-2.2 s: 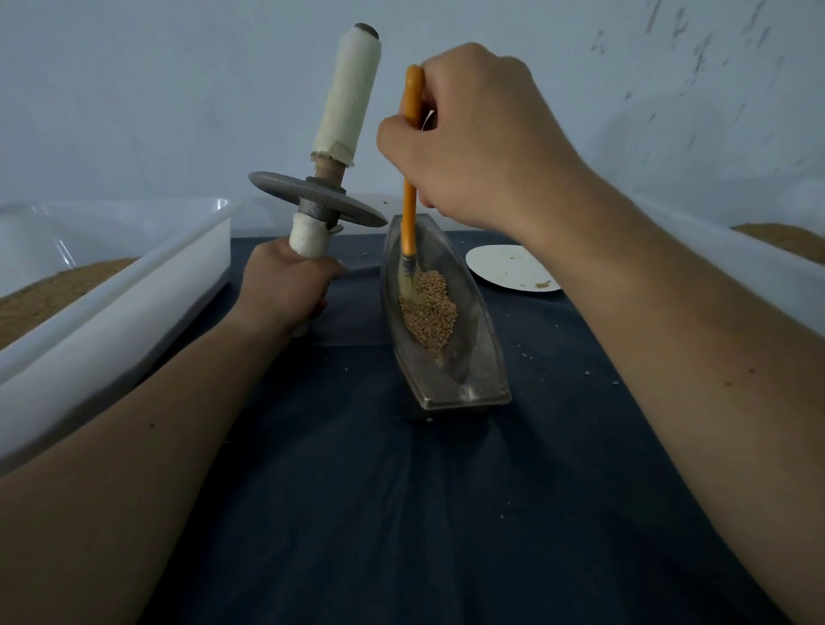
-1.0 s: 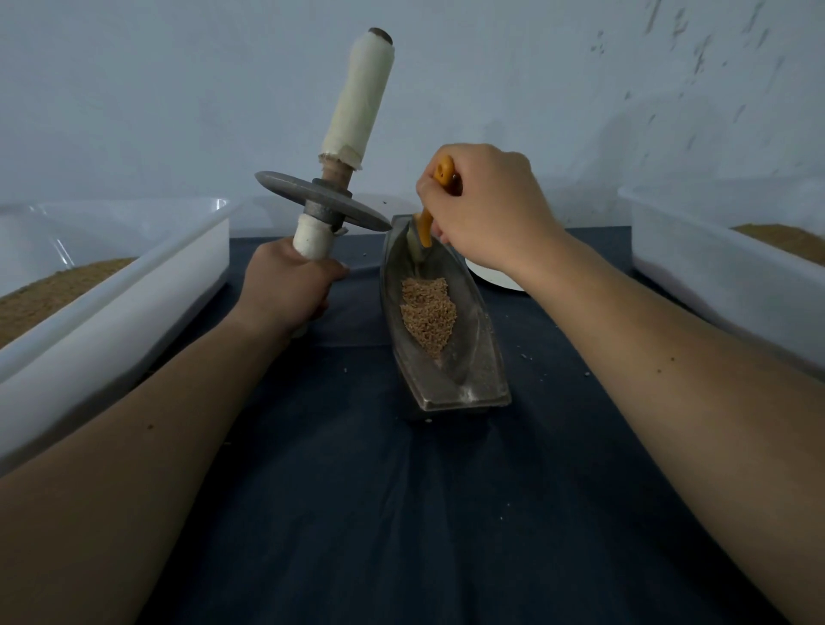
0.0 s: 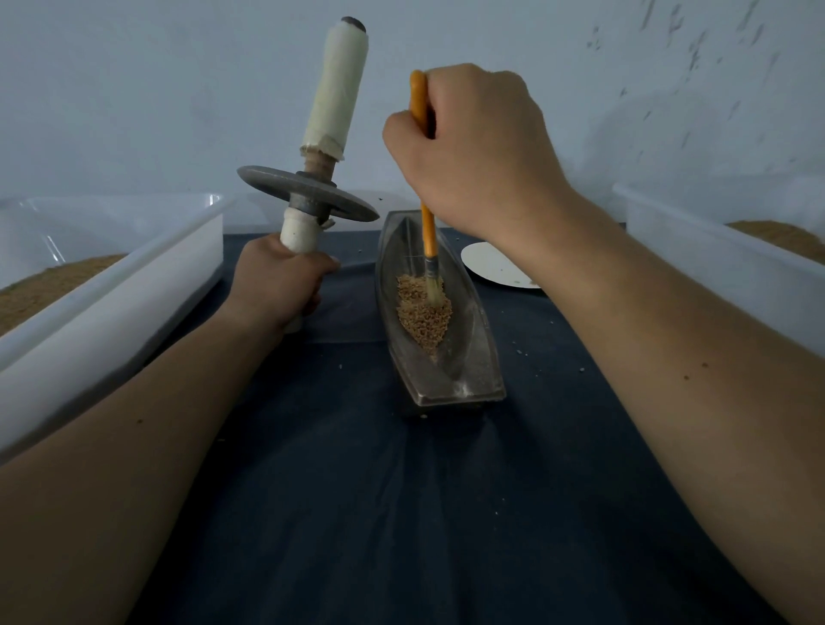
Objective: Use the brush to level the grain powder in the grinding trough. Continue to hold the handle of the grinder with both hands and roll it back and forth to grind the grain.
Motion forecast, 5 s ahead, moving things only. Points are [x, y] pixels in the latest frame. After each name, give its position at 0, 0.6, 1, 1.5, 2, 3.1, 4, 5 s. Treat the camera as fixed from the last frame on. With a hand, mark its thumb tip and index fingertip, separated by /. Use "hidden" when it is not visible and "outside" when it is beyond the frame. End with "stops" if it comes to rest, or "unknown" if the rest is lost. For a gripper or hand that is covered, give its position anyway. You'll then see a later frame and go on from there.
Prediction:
orange-handled brush: [427, 213] [422, 206] [481, 109] [545, 259] [536, 274] [541, 300] stops
metal grinding wheel with wrapped handles: [309, 193] [311, 193] [312, 195] [327, 199] [330, 200] [426, 260] [432, 278] [422, 252]
left hand: [334, 255]/[319, 258] [336, 256]/[319, 260] [335, 258]/[316, 265] [338, 262]/[324, 266] [341, 263]/[325, 265] [365, 274]/[366, 262] [356, 322]/[347, 298] [363, 267]/[361, 256]
right hand: [401, 107]/[434, 147] [409, 124]/[435, 161] [498, 33]/[488, 77] [544, 269]/[523, 254] [526, 299]/[530, 291] [482, 268]/[485, 260] [513, 299]/[508, 286] [475, 263]/[483, 260]

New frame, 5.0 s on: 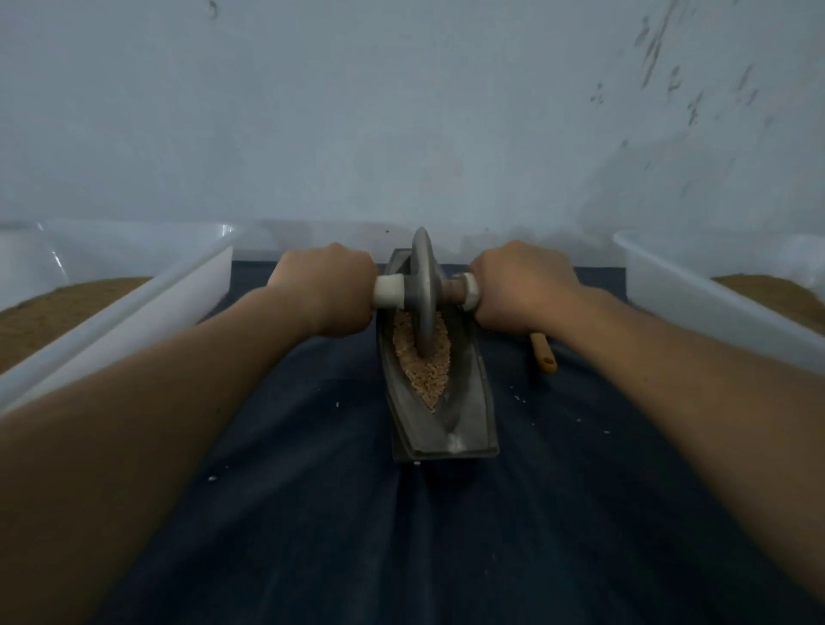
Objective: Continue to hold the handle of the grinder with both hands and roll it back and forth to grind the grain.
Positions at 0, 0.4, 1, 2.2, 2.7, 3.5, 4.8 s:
metal grinding wheel with wrapped handles: [424, 291] [432, 320] [410, 276] [431, 292] [432, 308] [434, 321] [451, 325]
left hand: [366, 303]/[364, 292] [353, 354]/[345, 338] [365, 297]/[360, 291] [354, 301]/[358, 295] [359, 328]/[348, 319] [343, 365]/[327, 353] [353, 344]/[342, 326]
right hand: [476, 305]/[485, 302] [507, 334]/[509, 328] [467, 281]/[479, 278] [500, 299]/[511, 294] [498, 321]/[510, 313] [520, 329]/[529, 323] [526, 348]/[528, 338]

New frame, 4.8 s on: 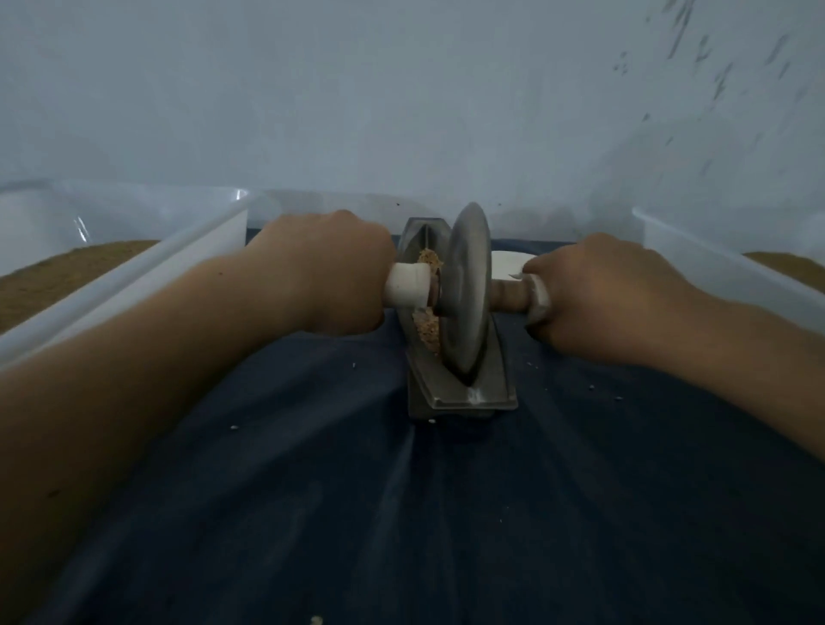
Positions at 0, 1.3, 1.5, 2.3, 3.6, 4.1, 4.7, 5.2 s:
metal grinding wheel with wrapped handles: [468, 290] [445, 254] [456, 291] [457, 285] [457, 282] [451, 293] [456, 290] [446, 275]
left hand: [370, 307]/[360, 288] [384, 265]/[382, 255] [366, 314]/[361, 299] [374, 288]/[376, 275] [376, 296]/[370, 281] [361, 321]/[361, 307] [357, 325]/[350, 309] [364, 300]/[365, 286]
right hand: [541, 315]/[544, 305] [487, 271]/[502, 268] [527, 304]/[540, 298] [515, 299]/[521, 290] [517, 303]/[529, 294] [528, 303]/[536, 292] [532, 298]/[541, 288] [506, 278]/[515, 271]

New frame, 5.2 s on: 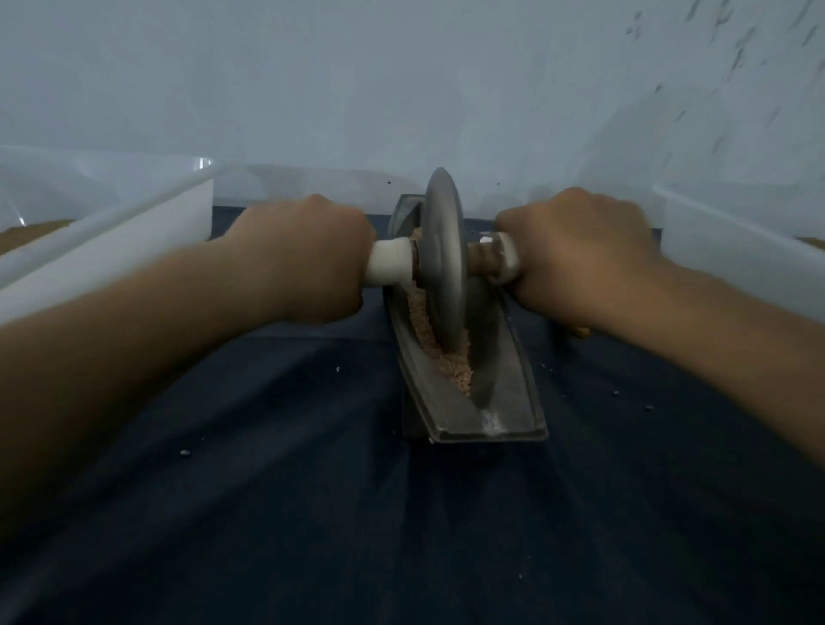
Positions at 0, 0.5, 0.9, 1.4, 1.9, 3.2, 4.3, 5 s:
metal grinding wheel with wrapped handles: [445, 259] [448, 239] [442, 248] [458, 284] [457, 282] [466, 284] [447, 267] [461, 284]
left hand: [349, 288]/[350, 272] [365, 245]/[367, 232] [363, 252]/[363, 242] [355, 309]/[342, 293] [347, 305]/[348, 283] [336, 299]/[337, 282] [353, 280]/[355, 268] [344, 295]/[343, 283]
right hand: [515, 263]/[527, 255] [499, 257]/[510, 252] [511, 259]/[511, 253] [552, 293]/[565, 282] [549, 298]/[563, 283] [553, 301]/[559, 279] [524, 278]/[533, 267] [541, 299]/[545, 288]

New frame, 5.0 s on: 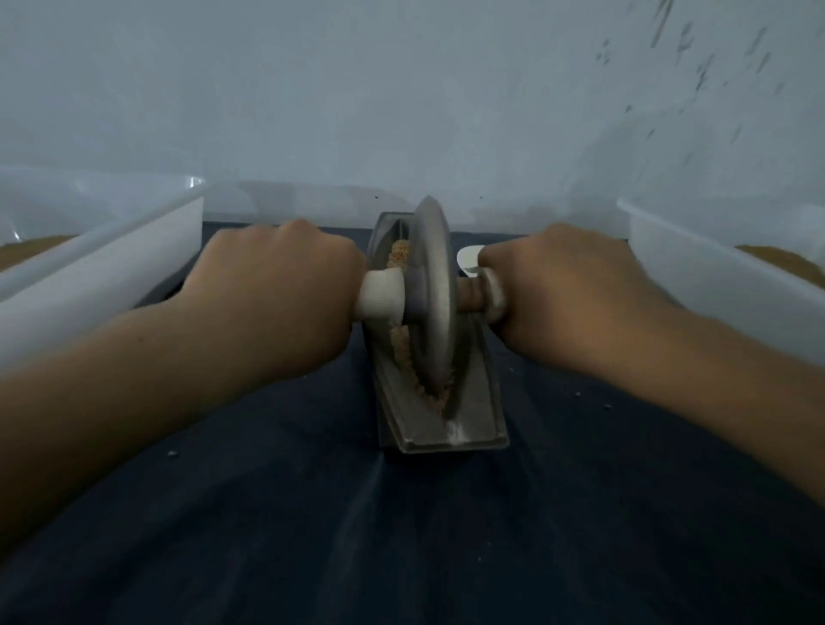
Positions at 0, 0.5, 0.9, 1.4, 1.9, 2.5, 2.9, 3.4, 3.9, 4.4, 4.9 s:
metal grinding wheel with wrapped handles: [433, 294] [415, 284] [418, 240] [424, 258] [438, 293] [432, 294] [406, 261] [417, 233] [417, 245] [421, 287] [439, 292]
left hand: [324, 305]/[323, 293] [336, 304]/[336, 295] [348, 242]/[348, 232] [347, 266]/[343, 256] [327, 294]/[325, 281] [328, 309]/[328, 296] [338, 283]/[341, 276] [347, 232]/[345, 223] [347, 251]/[344, 240] [329, 308]/[323, 292] [337, 301]/[328, 288]
right hand: [508, 307]/[510, 296] [498, 288]/[495, 283] [459, 255]/[459, 248] [478, 274]/[483, 267] [512, 294]/[522, 293] [521, 302]/[521, 288] [483, 266]/[478, 260] [466, 242]/[465, 234] [481, 256]/[479, 249] [511, 296]/[509, 282] [521, 298]/[526, 291]

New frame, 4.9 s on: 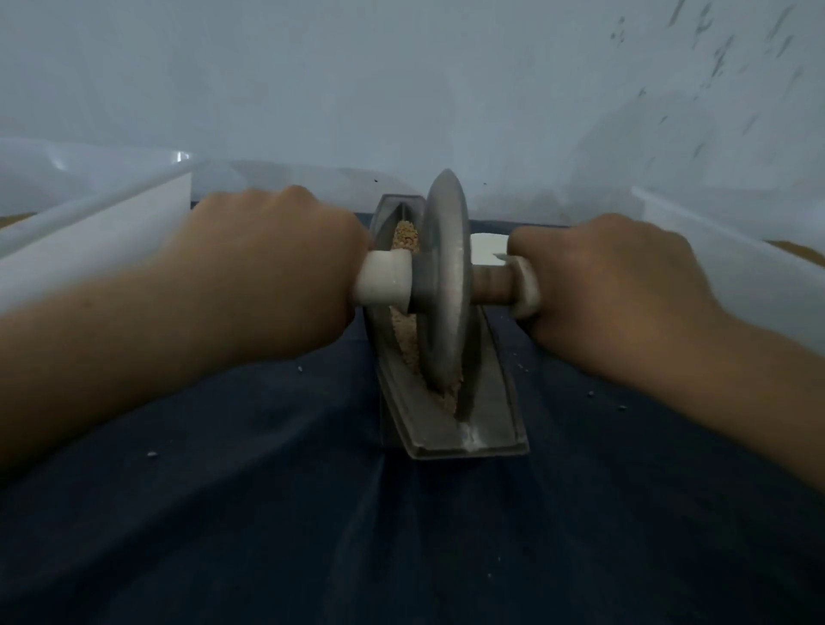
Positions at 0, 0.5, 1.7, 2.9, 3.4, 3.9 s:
metal grinding wheel with wrapped handles: [446, 281] [416, 253] [416, 247] [403, 236] [425, 223] [411, 229]
left hand: [335, 288]/[326, 274] [336, 277]/[340, 261] [333, 257]/[337, 247] [337, 251]/[338, 244] [342, 218]/[347, 213] [337, 234]/[344, 224]
right hand: [534, 290]/[541, 282] [491, 256]/[492, 248] [486, 253]/[484, 243] [466, 237]/[465, 231] [470, 241]/[472, 232] [478, 244]/[475, 232]

